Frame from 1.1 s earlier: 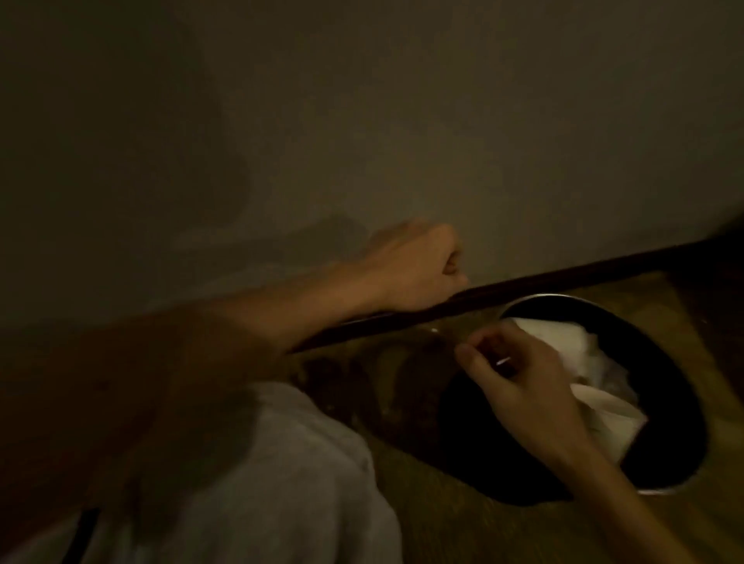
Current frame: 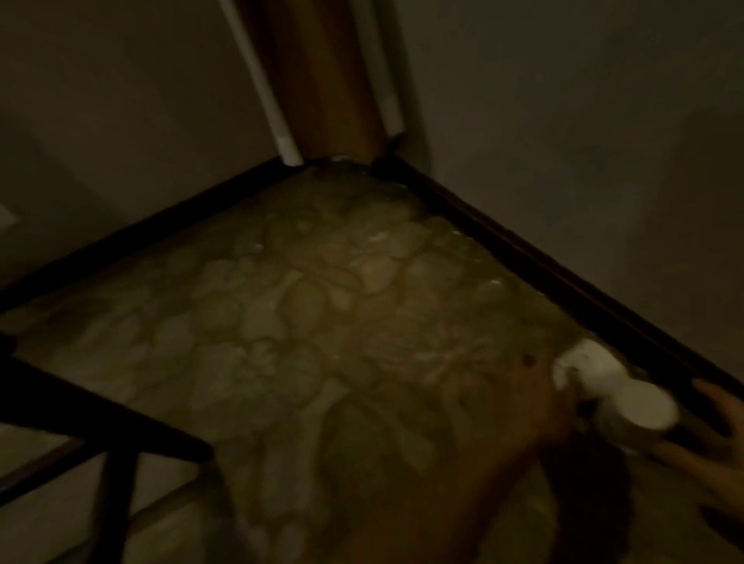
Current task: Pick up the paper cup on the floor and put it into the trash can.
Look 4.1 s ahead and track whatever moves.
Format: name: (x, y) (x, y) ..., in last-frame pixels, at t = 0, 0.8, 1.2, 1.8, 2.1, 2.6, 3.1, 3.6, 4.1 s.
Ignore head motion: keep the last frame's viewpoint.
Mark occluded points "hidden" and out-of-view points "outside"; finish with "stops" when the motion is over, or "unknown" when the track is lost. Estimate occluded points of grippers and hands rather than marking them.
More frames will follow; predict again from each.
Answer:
white paper cup with smiley face: hidden (507, 364) (664, 545) hidden hidden hidden hidden hidden hidden
white paper cup with smiley face: (636, 415) (555, 400) outside hidden hidden hidden hidden hidden hidden

